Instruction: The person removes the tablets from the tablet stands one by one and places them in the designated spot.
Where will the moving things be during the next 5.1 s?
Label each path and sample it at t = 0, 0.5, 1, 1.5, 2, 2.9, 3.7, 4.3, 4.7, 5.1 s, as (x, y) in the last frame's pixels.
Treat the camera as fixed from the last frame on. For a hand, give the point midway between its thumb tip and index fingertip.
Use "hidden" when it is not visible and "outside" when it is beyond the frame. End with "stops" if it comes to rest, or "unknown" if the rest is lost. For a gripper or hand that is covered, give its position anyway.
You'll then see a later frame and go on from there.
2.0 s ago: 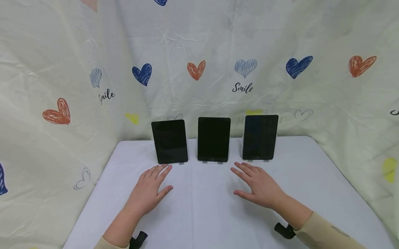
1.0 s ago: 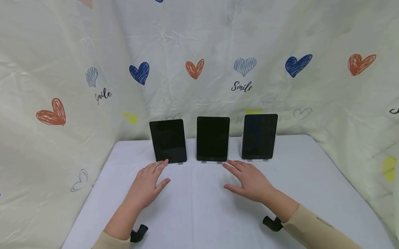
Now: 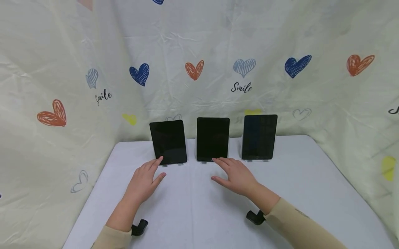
left hand: (168, 166) (165, 163) (161, 159) (159, 152) (158, 147) (160, 145) (157, 146) stops
right hand: (217, 169) (211, 165) (205, 162) (200, 155) (195, 149) (188, 142) stops

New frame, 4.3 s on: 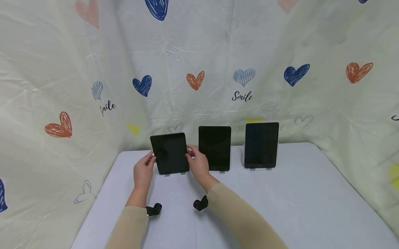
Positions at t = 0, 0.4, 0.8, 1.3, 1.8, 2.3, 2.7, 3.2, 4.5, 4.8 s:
black tablet: (170, 154) (170, 154) (169, 156) (170, 161) (169, 171) (168, 180) (168, 189) (169, 200) (170, 206) (170, 205)
left hand: (159, 154) (158, 154) (157, 155) (157, 158) (156, 167) (154, 174) (154, 183) (156, 193) (158, 201) (158, 201)
right hand: (191, 150) (191, 150) (191, 151) (192, 156) (191, 165) (190, 171) (190, 178) (192, 188) (191, 194) (192, 194)

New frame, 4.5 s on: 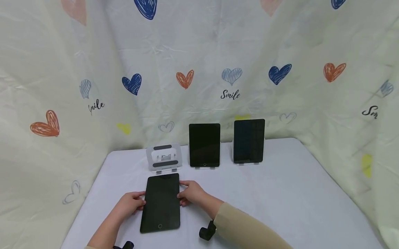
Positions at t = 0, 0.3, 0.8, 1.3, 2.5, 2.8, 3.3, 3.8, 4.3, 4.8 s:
left hand: (149, 198) (150, 198) (149, 198) (149, 199) (150, 196) (148, 194) (158, 180) (179, 169) (191, 159) (194, 147)
right hand: (183, 190) (183, 190) (183, 190) (183, 190) (196, 186) (200, 181) (211, 174) (221, 166) (228, 156) (228, 147)

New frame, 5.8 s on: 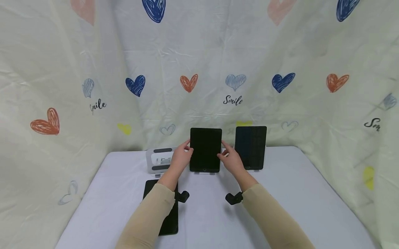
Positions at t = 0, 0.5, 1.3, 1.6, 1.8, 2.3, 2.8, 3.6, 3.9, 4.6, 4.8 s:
black tablet: (206, 150) (206, 151) (206, 151) (206, 151) (206, 151) (206, 156) (208, 163) (207, 181) (209, 187) (209, 193) (208, 196)
left hand: (196, 143) (195, 145) (195, 146) (195, 146) (195, 146) (195, 149) (196, 156) (194, 174) (196, 179) (196, 185) (195, 188)
right hand: (225, 147) (225, 148) (226, 147) (227, 147) (227, 147) (227, 149) (229, 155) (229, 172) (230, 178) (230, 185) (228, 187)

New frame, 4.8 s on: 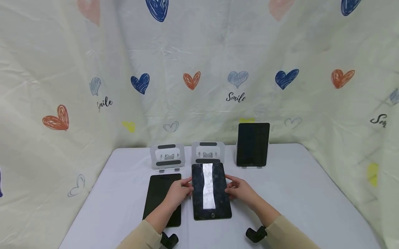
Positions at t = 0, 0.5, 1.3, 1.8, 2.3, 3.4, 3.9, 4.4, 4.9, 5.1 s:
left hand: (197, 183) (198, 190) (199, 193) (199, 194) (199, 193) (216, 178) (226, 165) (235, 156) (243, 146) (243, 144)
right hand: (230, 183) (230, 186) (231, 190) (230, 190) (230, 190) (242, 178) (252, 167) (263, 154) (270, 145) (272, 142)

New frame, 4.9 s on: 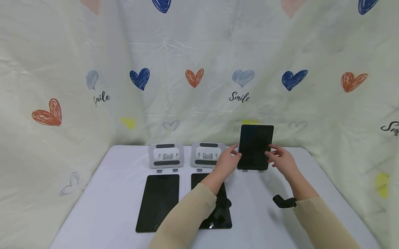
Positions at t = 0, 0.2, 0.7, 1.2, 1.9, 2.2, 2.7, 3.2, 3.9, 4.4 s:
black tablet: (255, 147) (255, 147) (255, 147) (255, 147) (257, 148) (256, 149) (257, 151) (258, 159) (260, 168) (261, 175)
left hand: (245, 149) (245, 146) (247, 144) (247, 144) (246, 145) (246, 145) (247, 146) (247, 152) (249, 160) (249, 167)
right hand: (273, 149) (276, 145) (275, 144) (275, 145) (279, 146) (279, 146) (280, 148) (282, 156) (284, 165) (285, 170)

